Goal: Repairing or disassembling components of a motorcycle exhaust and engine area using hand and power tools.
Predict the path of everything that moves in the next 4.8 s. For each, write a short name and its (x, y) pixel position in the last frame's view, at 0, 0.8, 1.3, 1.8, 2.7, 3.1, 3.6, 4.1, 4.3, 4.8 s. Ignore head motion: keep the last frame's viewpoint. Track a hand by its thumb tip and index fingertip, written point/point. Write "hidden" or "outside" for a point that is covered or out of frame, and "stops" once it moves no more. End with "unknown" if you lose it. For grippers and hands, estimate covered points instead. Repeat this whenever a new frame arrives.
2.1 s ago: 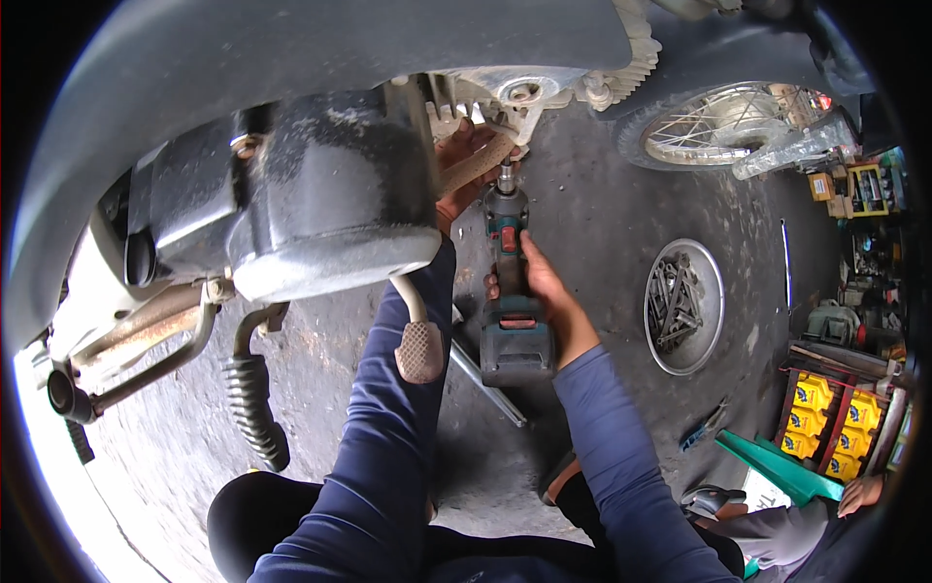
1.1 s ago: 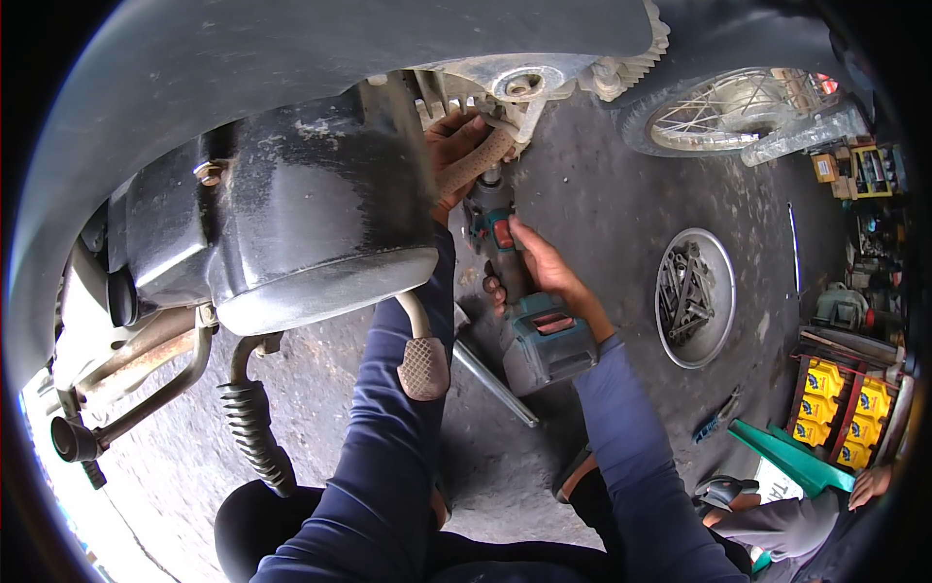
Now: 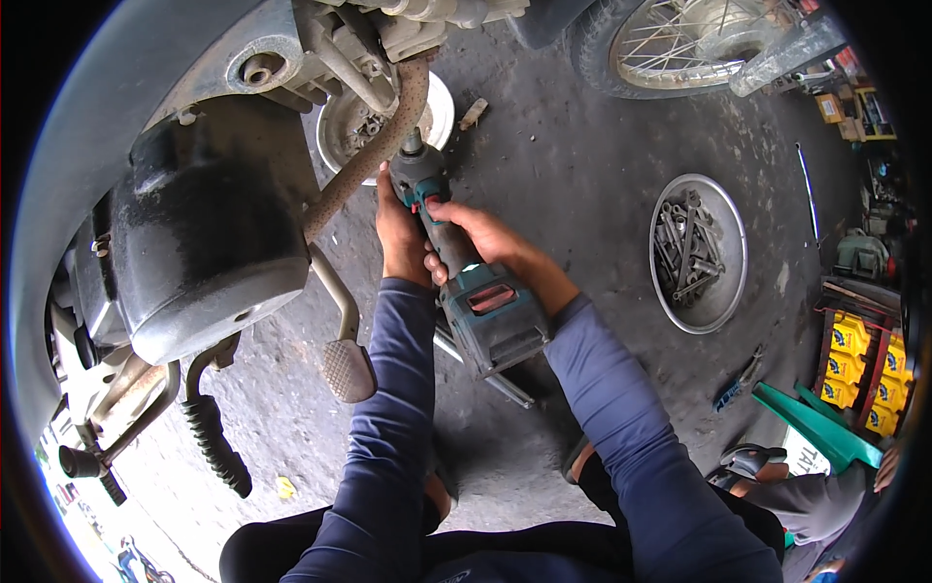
teal cordless impact wrench: (454, 248) (457, 244) (456, 245) (459, 244) (461, 245) (474, 244) (579, 285) (603, 231) (613, 239) (613, 239)
long steel socket: (414, 140) (410, 138) (404, 136) (407, 138) (407, 136) (416, 139) (527, 187) (486, 201) (507, 222) (518, 212)
left hand: (382, 167)/(420, 169) (380, 163)/(426, 165) (379, 163)/(424, 164) (381, 162)/(426, 164) (384, 166)/(424, 167) (392, 168)/(427, 168) (553, 201)/(551, 182) (503, 205)/(506, 211) (509, 216)/(514, 229) (415, 177)/(430, 178)
right hand: (431, 198)/(428, 226) (437, 197)/(432, 220) (433, 198)/(431, 226) (433, 199)/(432, 227) (435, 200)/(432, 227) (445, 199)/(446, 235) (554, 280)/(560, 268) (582, 240)/(608, 220) (524, 235)/(535, 231) (534, 203)/(540, 212)

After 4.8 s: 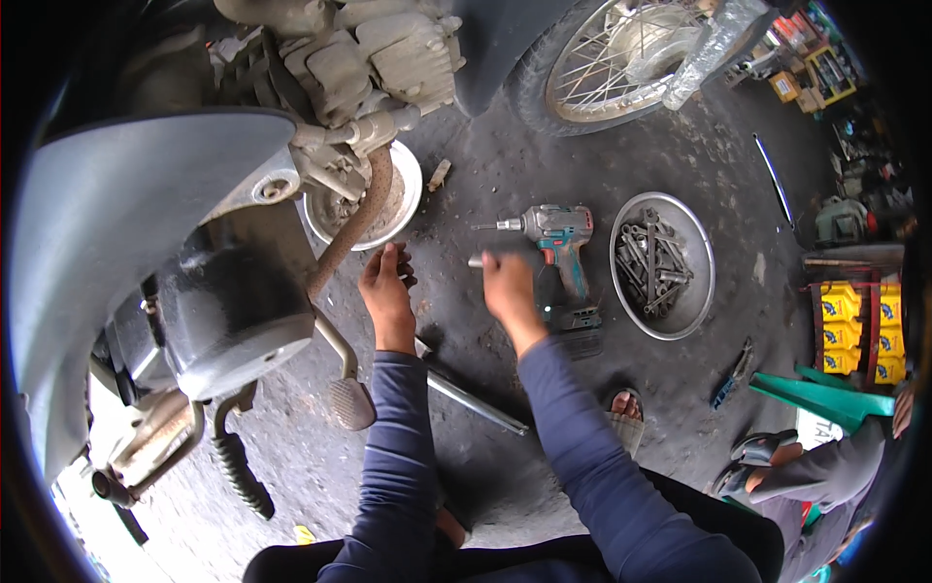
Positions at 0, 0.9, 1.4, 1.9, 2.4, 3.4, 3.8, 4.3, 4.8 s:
long steel socket: (478, 262) (484, 264) (478, 270) (447, 303) (460, 335) (486, 268) (512, 205) (491, 208) (493, 259)
left hand: (385, 244)/(399, 243) (395, 259)/(408, 260) (397, 260)/(411, 263) (396, 255)/(408, 257) (375, 270)/(380, 270) (384, 243)/(399, 244) (385, 260)/(398, 264) (393, 258)/(405, 262) (412, 267)/(418, 268)
right hand: (489, 252)/(497, 259) (476, 269)/(481, 277) (478, 279)/(481, 288) (480, 285)/(485, 293) (465, 330)/(472, 325) (482, 274)/(489, 277) (489, 224)/(496, 220) (501, 251)/(506, 251) (493, 270)/(506, 260)

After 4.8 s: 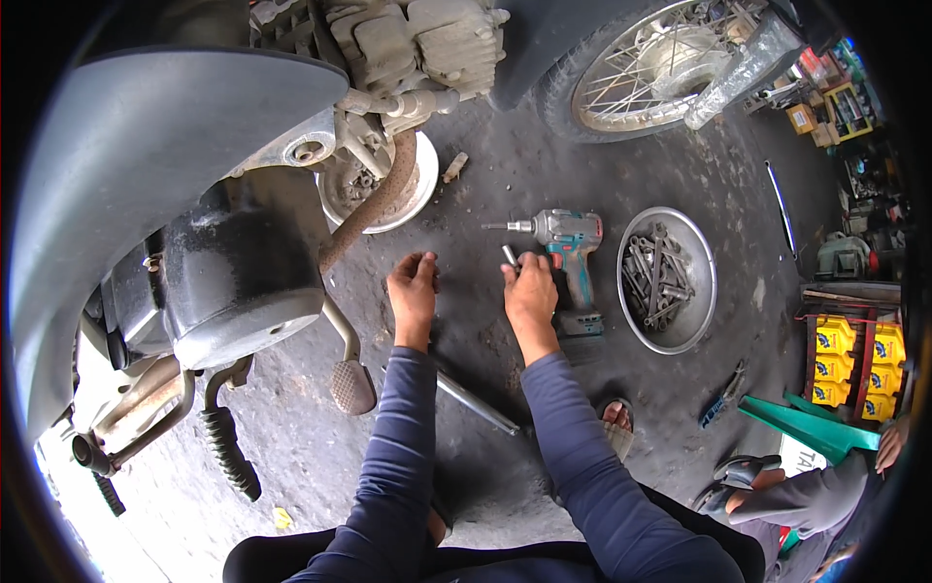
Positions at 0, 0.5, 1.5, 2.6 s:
long steel socket: (511, 257) (467, 250) (583, 274) (593, 289)
left hand: (429, 255)/(436, 256) (476, 258)/(480, 250) (577, 270)/(585, 266) (588, 296)/(594, 280)
right hand: (509, 268)/(523, 259) (493, 291)/(502, 265) (642, 284)/(645, 281) (646, 330)/(642, 307)

